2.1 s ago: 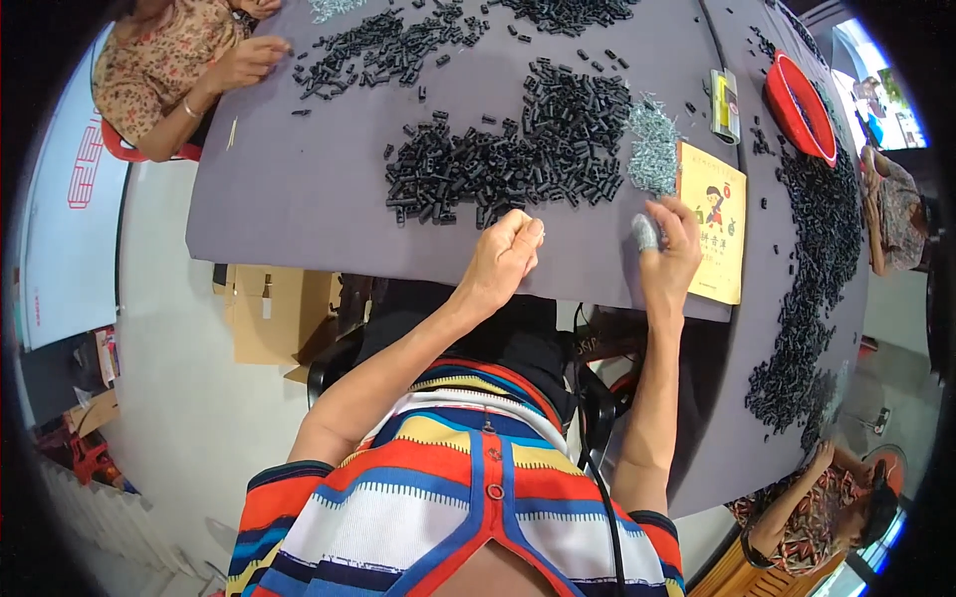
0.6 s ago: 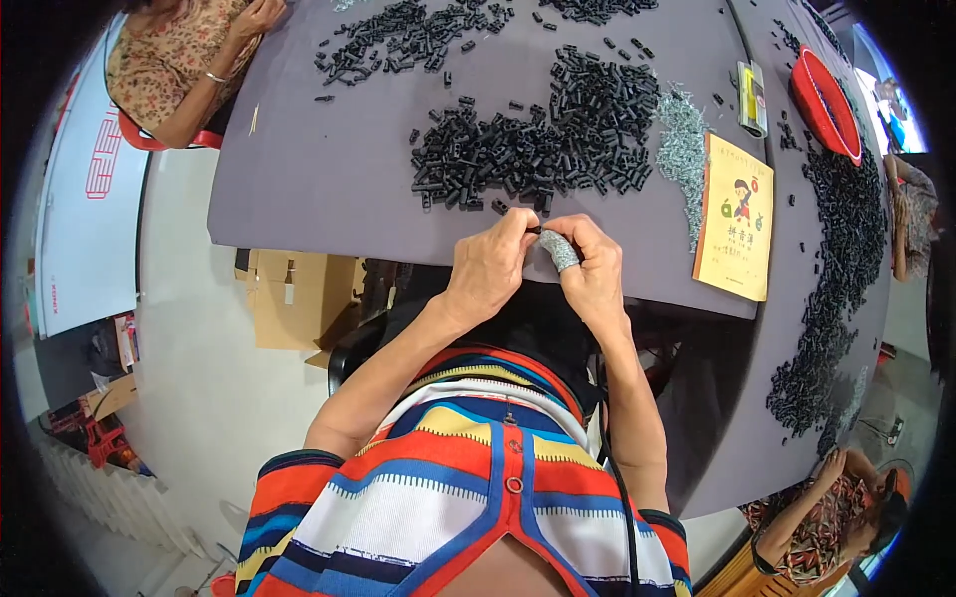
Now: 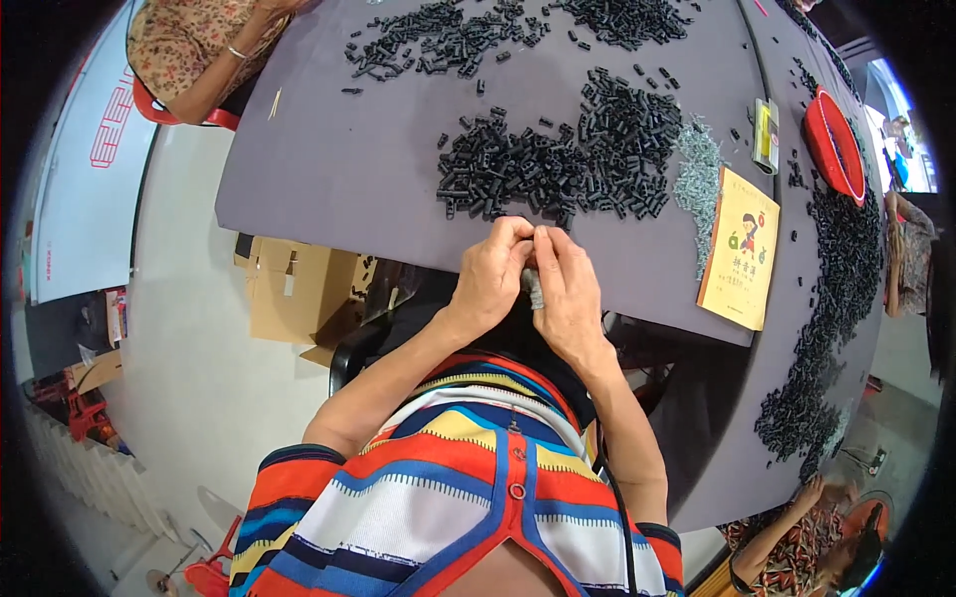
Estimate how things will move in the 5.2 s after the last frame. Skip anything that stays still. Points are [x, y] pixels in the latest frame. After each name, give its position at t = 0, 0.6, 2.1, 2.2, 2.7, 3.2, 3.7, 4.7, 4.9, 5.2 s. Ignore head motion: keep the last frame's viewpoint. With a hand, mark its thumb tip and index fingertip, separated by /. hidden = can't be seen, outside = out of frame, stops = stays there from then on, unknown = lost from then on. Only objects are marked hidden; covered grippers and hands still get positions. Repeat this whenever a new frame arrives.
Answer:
left hand: [531, 242]/[528, 232] [531, 235]/[536, 223] [536, 246]/[549, 231] [537, 247]/[549, 232] [549, 243]/[559, 231] [547, 235]/[553, 223] [545, 235]/[550, 225] [548, 238]/[552, 229] [548, 235]/[553, 225] [544, 234]/[544, 215]
right hand: [544, 277]/[540, 228] [574, 235]/[566, 195] [571, 258]/[568, 239] [569, 260]/[564, 241] [568, 260]/[564, 244] [561, 260]/[565, 250] [561, 261]/[561, 248] [560, 251]/[556, 243] [555, 255]/[556, 243] [542, 269]/[559, 238]

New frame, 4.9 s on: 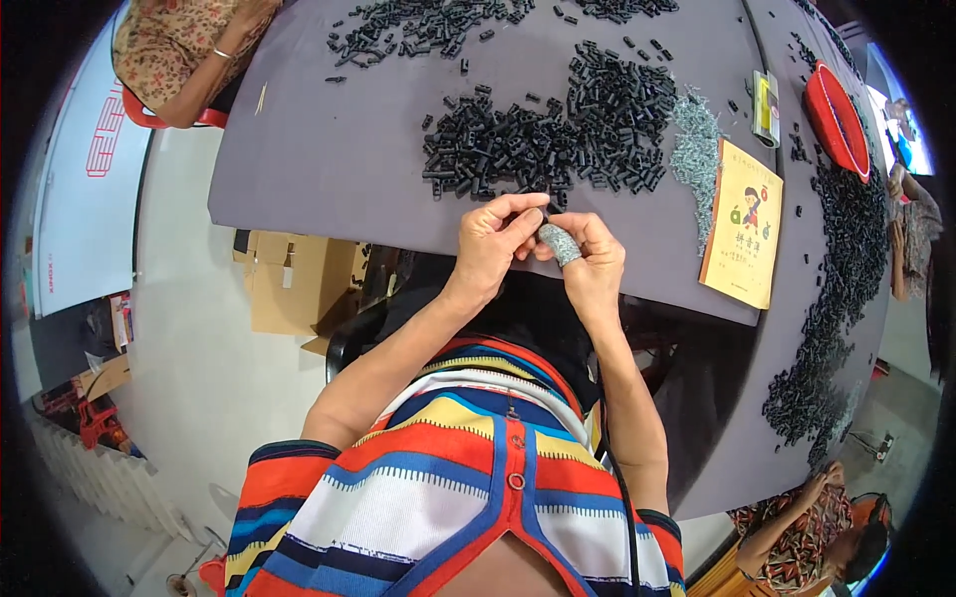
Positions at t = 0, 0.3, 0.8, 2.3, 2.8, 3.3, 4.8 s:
small black plastic clip half: [544, 213] [540, 216] [554, 237] hidden hidden hidden hidden
small black plastic clip half: [547, 219] [543, 228] [553, 246] hidden hidden hidden hidden
left hand: [540, 213]/[546, 202] [536, 212]/[536, 193] [550, 226]/[554, 208] [530, 230]/[546, 218] [538, 227]/[550, 223] [538, 212]/[541, 219] [568, 228]/[572, 215]
right hand: [549, 233]/[550, 221] [536, 248]/[552, 215] [537, 254]/[545, 223] [653, 207]/[658, 191] [685, 190]/[681, 175] [662, 226]/[660, 203] [606, 230]/[604, 208]

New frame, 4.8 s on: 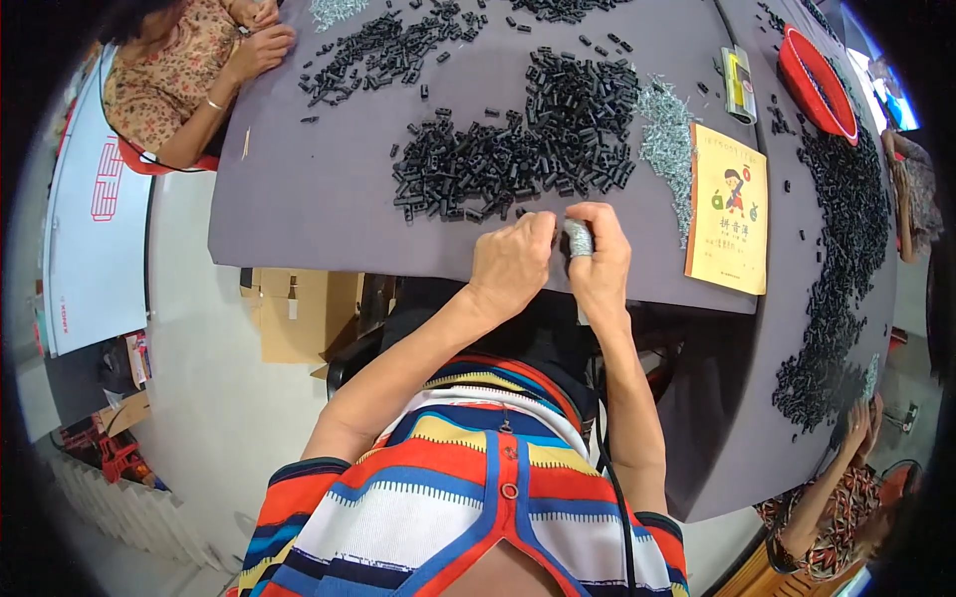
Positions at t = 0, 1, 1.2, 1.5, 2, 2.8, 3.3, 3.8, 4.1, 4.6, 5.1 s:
small black plastic clip half: hidden [545, 237] [547, 238] [538, 245] [518, 241] [485, 236] [492, 234] [513, 231] stops
small black plastic clip half: hidden hidden hidden hidden hidden hidden [522, 221] [521, 240] stops
left hand: [544, 237]/[547, 224] [536, 246]/[538, 232] [546, 247]/[547, 237] [534, 233]/[538, 228] [530, 237]/[530, 238] [472, 223]/[477, 224] [479, 224]/[486, 222] [503, 228]/[503, 219] stops
right hand: [582, 235]/[575, 213] [570, 260]/[561, 237] [572, 262]/[561, 237] [570, 271]/[558, 243] [554, 272]/[546, 252] [522, 219]/[509, 210] [544, 239]/[522, 213] [533, 252]/[531, 240] [532, 251]/[530, 241] [528, 252]/[523, 235] [532, 246]/[524, 234]

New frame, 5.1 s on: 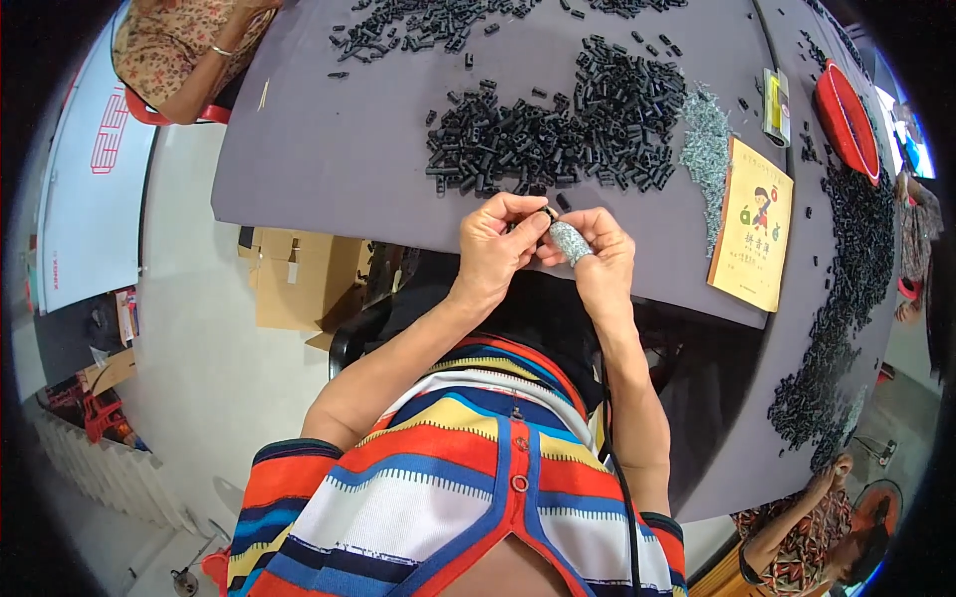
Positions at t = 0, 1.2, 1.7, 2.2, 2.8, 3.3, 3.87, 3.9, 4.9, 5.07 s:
small black plastic clip half: [548, 212] [550, 212] [548, 217] [545, 222] [550, 240] [552, 234] [551, 239] [551, 239] [551, 243] hidden
small black plastic clip half: [553, 219] [554, 219] [551, 228] [545, 234] [552, 247] [553, 242] [551, 246] [551, 247] [551, 248] hidden
left hand: [544, 216]/[544, 206] [541, 217]/[544, 209] [539, 209]/[537, 199] [537, 215]/[535, 209] [541, 235]/[529, 220] [544, 224]/[537, 214] stops
right hand: [562, 234]/[557, 221] [561, 227]/[557, 216] [551, 243]/[556, 215] [549, 249]/[558, 220] stops

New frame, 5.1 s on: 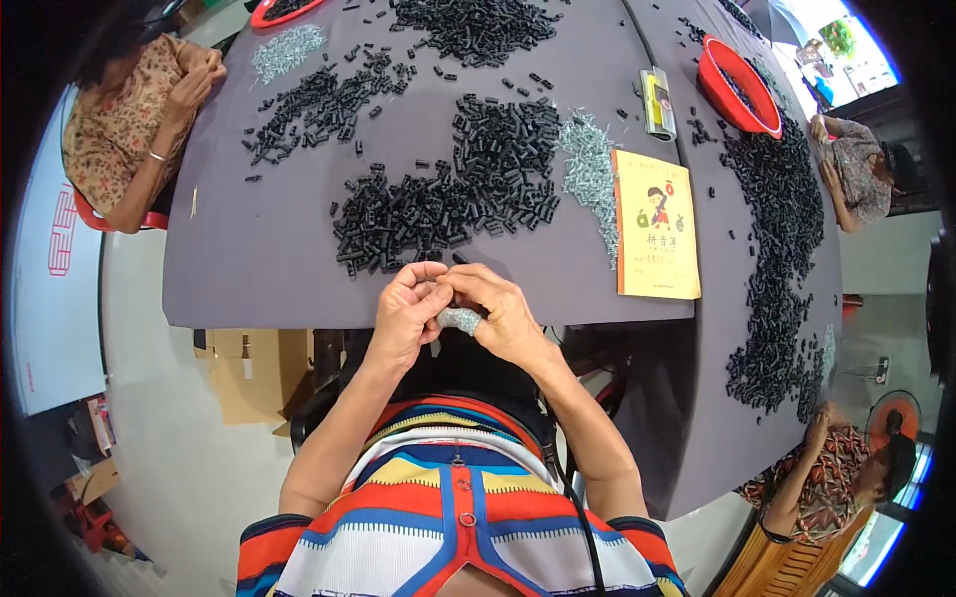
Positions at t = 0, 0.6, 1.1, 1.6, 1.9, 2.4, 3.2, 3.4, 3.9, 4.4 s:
small black plastic clip half: hidden hidden hidden hidden hidden hidden [467, 263] [471, 271] [474, 275] [478, 280]
left hand: [446, 284]/[441, 271] [441, 287]/[449, 284] [440, 286]/[448, 283] [451, 287]/[464, 291] [451, 289]/[462, 289] [453, 280]/[456, 289] [462, 271]/[459, 262] [470, 279]/[471, 276] [468, 279]/[471, 271] [470, 283]/[477, 279]
right hand: [452, 311]/[446, 280] [592, 221]/[579, 200] [595, 237]/[580, 216] [592, 233]/[580, 216] [596, 237]/[583, 217] [558, 261]/[553, 242] [510, 288]/[502, 264] [494, 291]/[486, 270] stops

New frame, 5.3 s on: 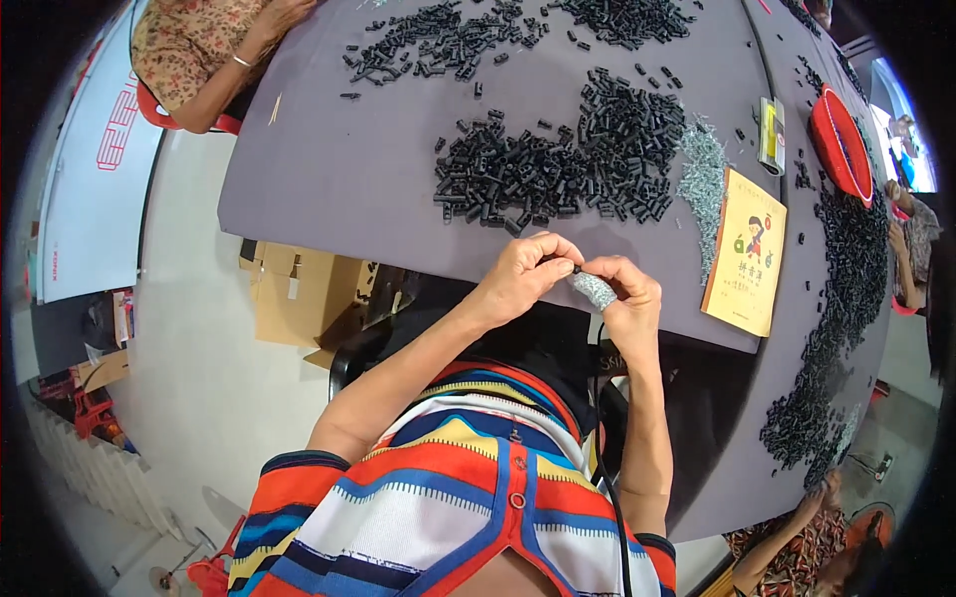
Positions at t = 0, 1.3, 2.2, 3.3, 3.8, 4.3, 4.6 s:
small black plastic clip half: [577, 269] [532, 239] [531, 232] [547, 243] stops
left hand: [573, 261]/[580, 262] [523, 228]/[530, 234] [517, 220]/[527, 225] [534, 233]/[545, 235] [542, 240]/[549, 238] stops
right hand: [584, 282]/[583, 268] [573, 239]/[563, 216] [568, 234]/[556, 213] [571, 276]/[569, 253] [565, 273]/[562, 254] [561, 270]/[560, 254] [564, 264]/[563, 249]

